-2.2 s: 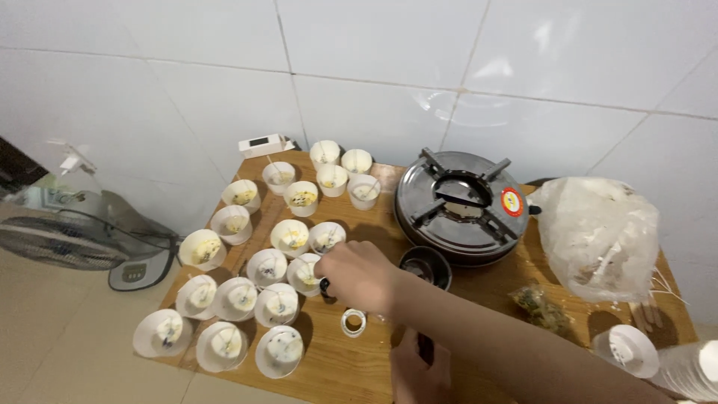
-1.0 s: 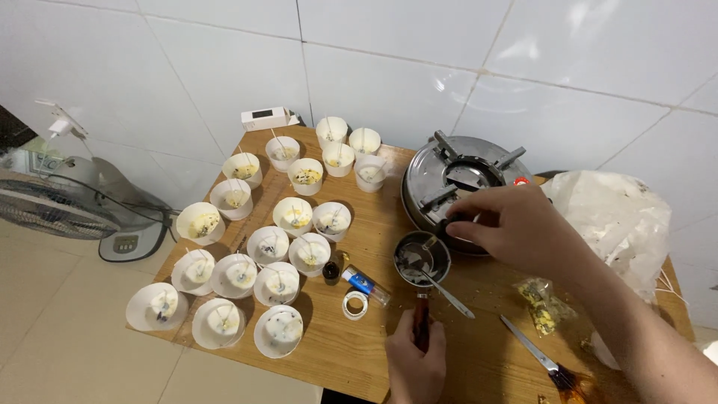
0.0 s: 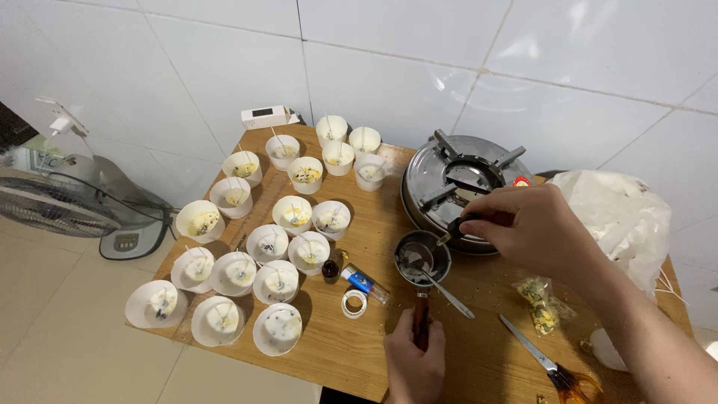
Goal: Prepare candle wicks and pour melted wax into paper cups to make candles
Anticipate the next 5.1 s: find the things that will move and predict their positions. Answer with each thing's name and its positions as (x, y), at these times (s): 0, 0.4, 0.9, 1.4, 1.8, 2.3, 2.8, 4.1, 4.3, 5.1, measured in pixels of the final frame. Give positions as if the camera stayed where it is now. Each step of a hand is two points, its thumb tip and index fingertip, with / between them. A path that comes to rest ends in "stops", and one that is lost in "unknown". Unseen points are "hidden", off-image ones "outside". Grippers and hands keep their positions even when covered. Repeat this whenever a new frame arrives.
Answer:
black-capped dropper: (453, 230) (426, 225) (338, 248) (329, 259) (329, 259) hidden hidden hidden hidden hidden
small metal pot with wooden handle: (423, 260) (425, 261) (436, 246) (423, 262) (436, 238) (484, 151) (480, 154) (481, 164) stops
metal spoon: (445, 293) (445, 293) (445, 293) (445, 293) (461, 266) (544, 142) (557, 115) (524, 152) (545, 132) (553, 130)
left hand: (436, 321)/(434, 331) (439, 319)/(436, 328) (434, 321)/(432, 316) (436, 321)/(431, 322) (439, 297)/(441, 285) (473, 204)/(466, 208) (465, 202)/(464, 194) (468, 213)/(456, 210) (466, 216)/(457, 216) (466, 217)/(457, 217)
right hand: (465, 228)/(464, 218) (434, 222)/(433, 213) (328, 252)/(340, 244) (463, 240)/(455, 226) (468, 314)/(476, 264) (551, 150)/(541, 144) (558, 132)/(544, 130) (556, 143)/(535, 149) (577, 134)/(551, 140) (574, 132)/(551, 140)

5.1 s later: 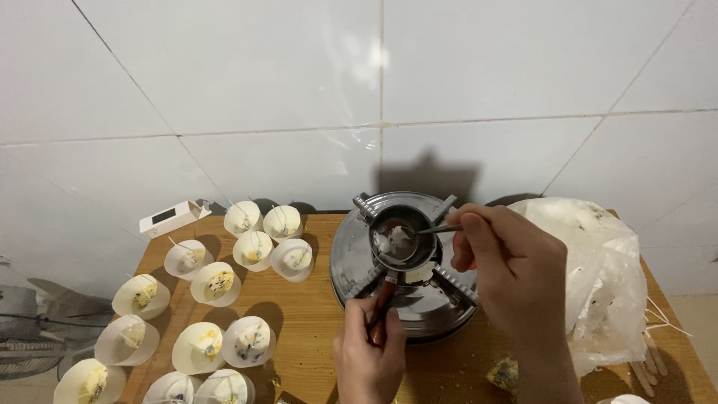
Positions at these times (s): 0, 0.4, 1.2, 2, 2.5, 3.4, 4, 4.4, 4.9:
right hand: (470, 213)/(448, 224) (462, 215)/(443, 221) (478, 207)/(460, 218) (483, 203)/(463, 210) (467, 216)/(448, 222) (473, 213)/(455, 224) (459, 220)/(443, 233) (459, 219)/(442, 226) (460, 216)/(442, 224)

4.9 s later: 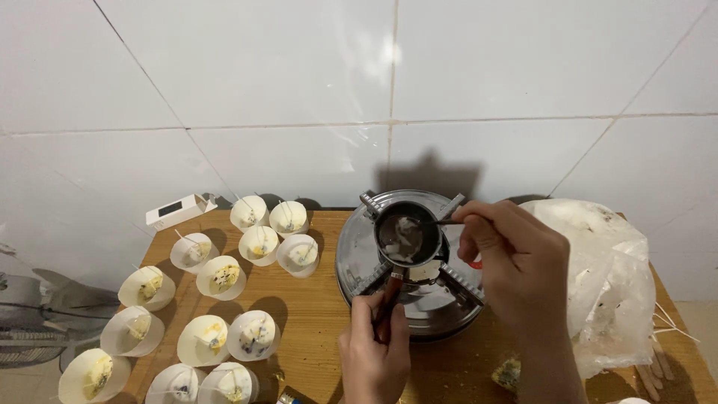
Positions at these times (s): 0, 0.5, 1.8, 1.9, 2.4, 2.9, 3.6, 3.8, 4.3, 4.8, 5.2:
metal spoon: (445, 222) (437, 219) (447, 232) (445, 222) (431, 218) (425, 224) (433, 227) (449, 229) (443, 229) (437, 225) (440, 222)
right hand: (471, 214)/(452, 221) (461, 214)/(443, 218) (467, 217)/(456, 224) (466, 213)/(451, 219) (463, 214)/(446, 216) (457, 218)/(440, 222) (454, 219)/(437, 222) (470, 214)/(458, 222) (470, 217)/(458, 219) (485, 208)/(468, 212) (472, 219)/(454, 223)

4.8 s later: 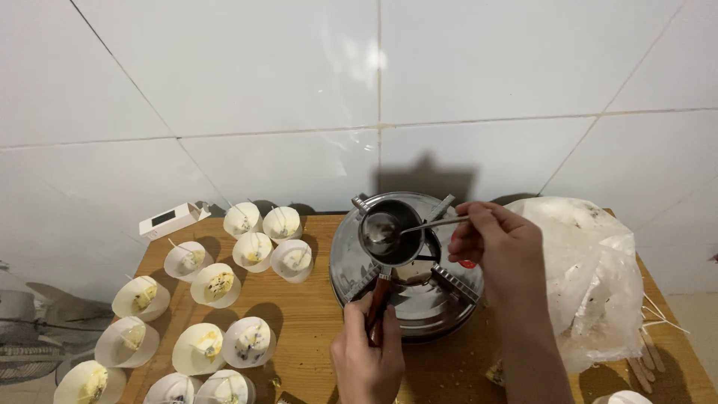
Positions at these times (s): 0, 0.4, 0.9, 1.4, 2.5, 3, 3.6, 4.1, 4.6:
right hand: (473, 207)/(456, 212) (458, 219)/(441, 224) (461, 219)/(446, 228) (463, 213)/(449, 218) (463, 214)/(448, 219) (476, 210)/(459, 214) (462, 216)/(446, 222) stops

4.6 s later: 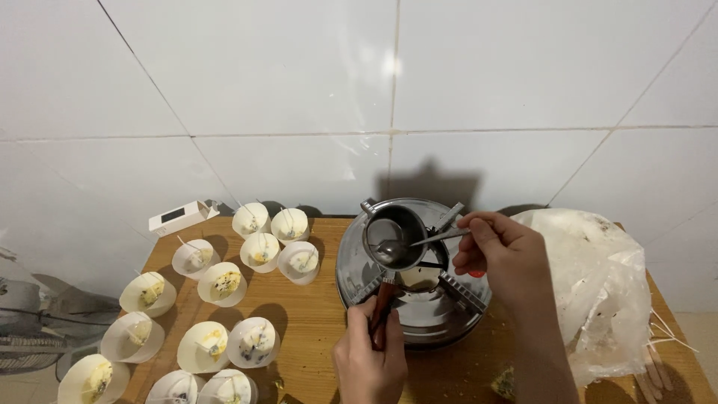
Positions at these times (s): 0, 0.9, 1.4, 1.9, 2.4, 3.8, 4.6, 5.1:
right hand: (473, 221)/(457, 227) (484, 220)/(468, 227) (475, 222)/(458, 229) (483, 222)/(466, 225) (476, 222)/(460, 227) (486, 215)/(469, 219) (479, 217)/(465, 222) (480, 225)/(465, 231)

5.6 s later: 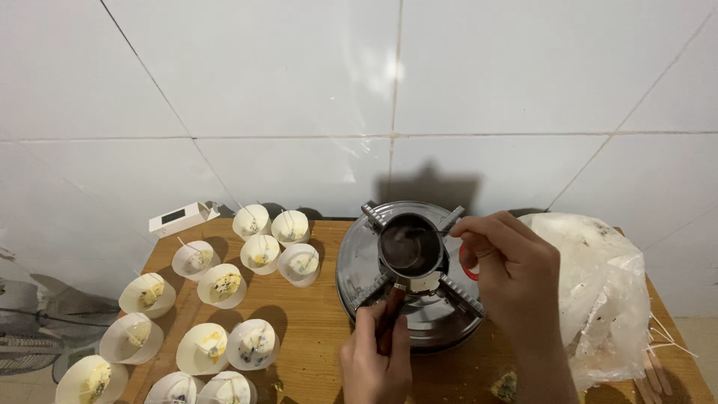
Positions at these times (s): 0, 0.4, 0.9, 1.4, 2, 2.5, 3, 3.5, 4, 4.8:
right hand: (478, 231)/(453, 239) (479, 223)/(460, 230) (460, 228)/(444, 233) (461, 229)/(445, 235) (465, 231)/(448, 241) (468, 230)/(452, 240) (472, 226)/(456, 237) (471, 228)/(455, 239) (475, 222)/(458, 232) (485, 222)/(467, 229)

